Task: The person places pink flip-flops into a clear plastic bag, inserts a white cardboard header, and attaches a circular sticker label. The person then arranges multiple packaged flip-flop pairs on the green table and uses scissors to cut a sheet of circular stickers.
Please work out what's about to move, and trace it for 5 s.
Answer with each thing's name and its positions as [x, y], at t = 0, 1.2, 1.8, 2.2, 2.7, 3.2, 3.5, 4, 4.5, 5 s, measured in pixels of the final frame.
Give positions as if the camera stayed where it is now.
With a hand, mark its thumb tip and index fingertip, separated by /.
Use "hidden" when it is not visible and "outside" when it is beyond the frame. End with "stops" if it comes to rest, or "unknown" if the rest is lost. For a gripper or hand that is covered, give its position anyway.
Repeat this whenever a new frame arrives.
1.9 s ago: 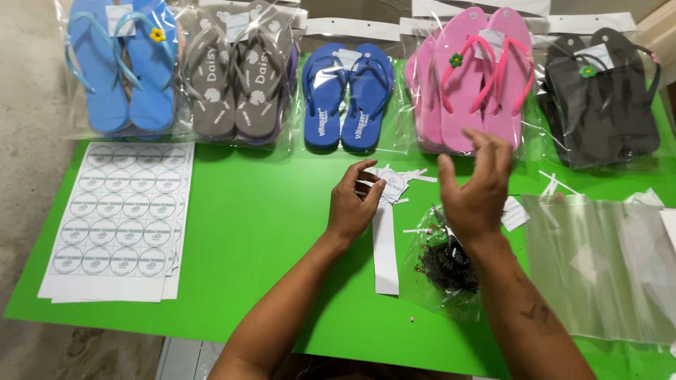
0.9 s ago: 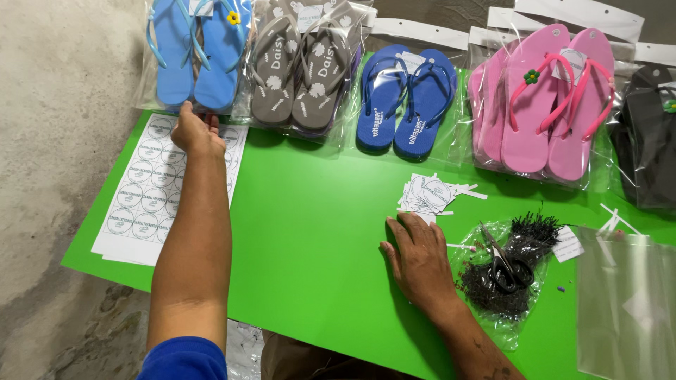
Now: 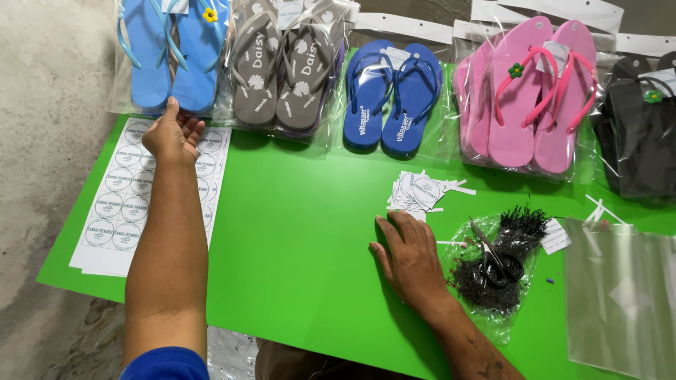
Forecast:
bagged light blue flip-flops with flowers: [172, 44] [175, 11] [384, 71] [397, 90] [399, 96] stops
left hand: [170, 100]/[180, 108] [153, 50]/[166, 47] [359, 113]/[357, 104] [365, 135]/[355, 134] [333, 155]/[322, 150] [239, 139]/[230, 136] [187, 129]/[183, 126] [213, 138]/[207, 134] [152, 98]/[154, 107] [142, 109]/[145, 110]

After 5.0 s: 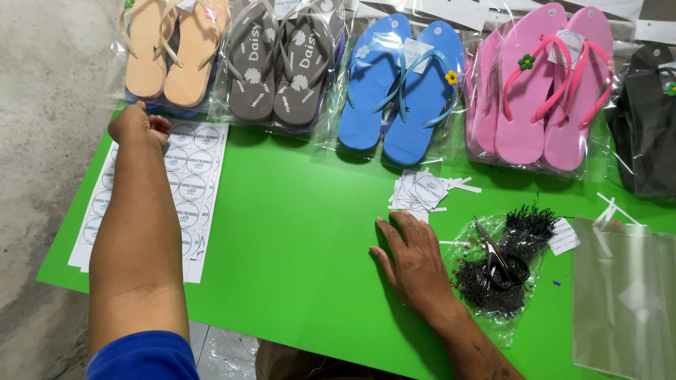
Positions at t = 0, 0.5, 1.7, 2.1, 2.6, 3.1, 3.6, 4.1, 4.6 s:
bagged beige flip-flops with flowers: [172, 44] [175, 44] [151, 47] [88, 100] [184, 249] [193, 246] stops
bagged dark blue flip-flops: hidden hidden [181, 74] [181, 74] [181, 74] [181, 74] [181, 74] [166, 60] [88, 41]
left hand: [141, 106]/[144, 107] [155, 93]/[163, 111] [123, 80]/[131, 76] [66, 157]/[74, 139] [139, 289]/[148, 275] [97, 243]/[110, 261] [123, 107]/[146, 124] [155, 89]/[153, 93] [84, 89]/[81, 89]

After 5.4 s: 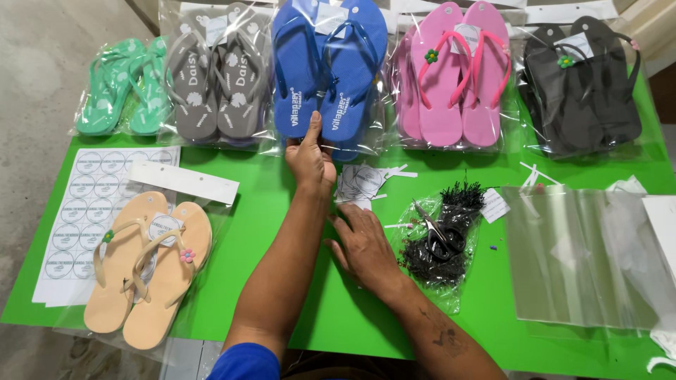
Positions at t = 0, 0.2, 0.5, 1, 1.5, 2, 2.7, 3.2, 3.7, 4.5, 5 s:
bagged beige flip-flops with flowers: [150, 265] [150, 265] [150, 265] [150, 265] [150, 265] [150, 267] [42, 208] [58, 79] [97, 63] [86, 69] [96, 79]
bagged dark blue flip-flops: [327, 65] [334, 74] [340, 77] stops
left hand: [316, 117]/[307, 112] [313, 121]/[318, 122] [321, 158]/[309, 152] [219, 295]/[211, 284] [104, 338]/[104, 333] [136, 334]/[137, 317] [61, 271]/[67, 263] [58, 114]/[66, 114] [81, 105]/[95, 118] [144, 112]/[142, 119] [190, 113]/[184, 107]
right hand: [329, 243]/[331, 213] [330, 242]/[333, 213] [327, 243]/[331, 212] [327, 242]/[332, 212] [294, 257]/[293, 231] [203, 262]/[204, 265] [212, 288]/[216, 262] [353, 244]/[345, 230] [351, 240]/[345, 229] [354, 241]/[348, 233] [350, 245]/[345, 236]

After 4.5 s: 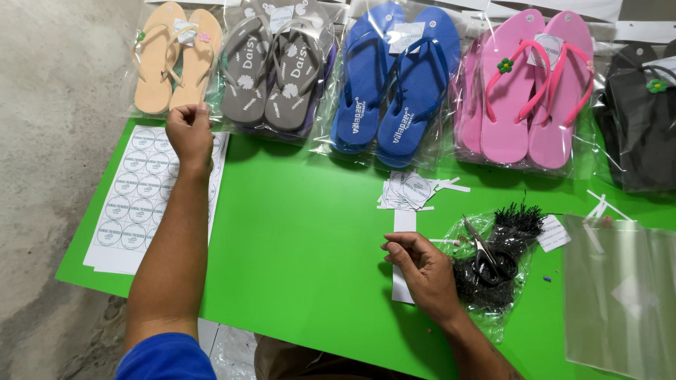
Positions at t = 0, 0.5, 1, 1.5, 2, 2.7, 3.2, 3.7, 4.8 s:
bagged beige flip-flops with flowers: [177, 60] [193, 72] [193, 72] hidden hidden hidden hidden hidden hidden
bagged grey Daisy flip-flops: [272, 68] [279, 63] [180, 19] [171, 56] stops
bagged purple flip-flops: hidden hidden [287, 73] [287, 73] [287, 73] [290, 68] [280, 55] [170, 163] [188, 217]
left hand: [205, 101]/[202, 108] [246, 105]/[240, 99] [144, 70]/[150, 68] [142, 93]/[142, 95] [204, 130]/[203, 134] [275, 101]/[271, 108] [260, 89]/[261, 92] [141, 209]/[144, 209] [269, 132]/[282, 148]
right hand: [393, 248]/[386, 238] [388, 251]/[383, 241] [387, 251]/[385, 241] [387, 251]/[384, 240] [385, 251]/[382, 240] [381, 253]/[380, 241] stops

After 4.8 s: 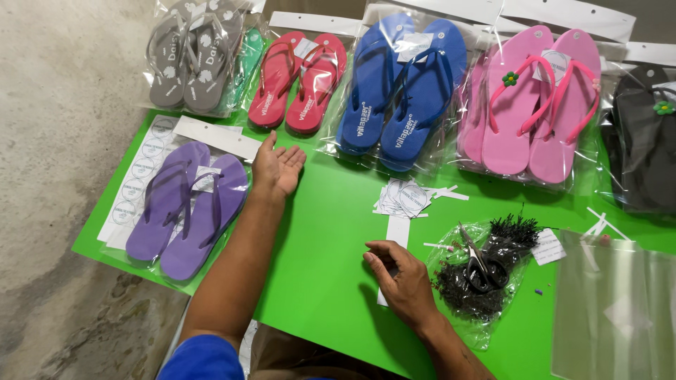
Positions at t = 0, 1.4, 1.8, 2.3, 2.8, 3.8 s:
bagged red flip-flops: [299, 81] [279, 47] [269, 67] [499, 136] [558, 94] [539, 125]
left hand: [272, 131]/[286, 147] [265, 77]/[262, 77] [249, 132]/[246, 128] [438, 189]/[438, 176] [524, 175]/[504, 174] [172, 277]/[163, 268]
right hand: [367, 257]/[369, 247] [365, 256]/[368, 244] [384, 254]/[388, 240] [493, 199]/[508, 177] [575, 147]/[611, 128] [578, 162]/[595, 163]

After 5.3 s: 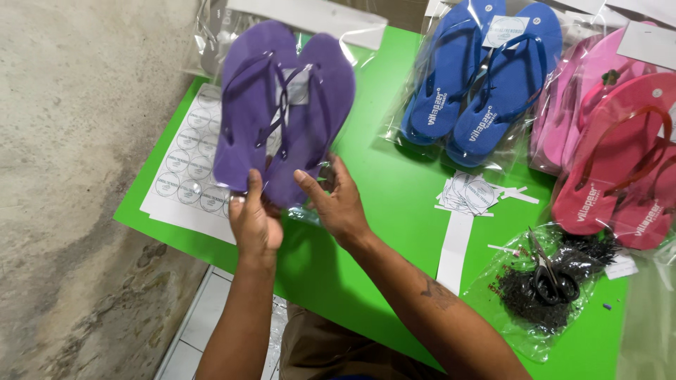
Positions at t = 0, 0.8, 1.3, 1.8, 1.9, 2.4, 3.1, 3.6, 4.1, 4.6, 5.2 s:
bagged grey Daisy flip-flops: [227, 32] [227, 32] [227, 32] [227, 32] [227, 32] [254, 31] [243, 26] [327, 35] [366, 60] stops
bagged purple flip-flops: [283, 111] [359, 55] [371, 61] [384, 56] [384, 56] [384, 56] [384, 56] [384, 56] hidden hidden hidden
left hand: [254, 171]/[254, 161] [332, 88]/[332, 89] [329, 110]/[321, 125] [321, 111]/[300, 117] [319, 114]/[295, 117] [228, 74]/[236, 89] [213, 55]/[214, 66] [297, 75]/[287, 73] [337, 137]/[310, 126] [386, 155]/[371, 138] [386, 156]/[374, 141]
right hand: [299, 174]/[310, 153] [395, 222]/[402, 194] [381, 236]/[393, 210] [383, 235]/[392, 216] [383, 235]/[391, 216] [383, 236]/[391, 217] [380, 232]/[387, 217] [379, 233]/[385, 221] [383, 222]/[388, 207] [639, 195]/outside [631, 211]/[656, 224]

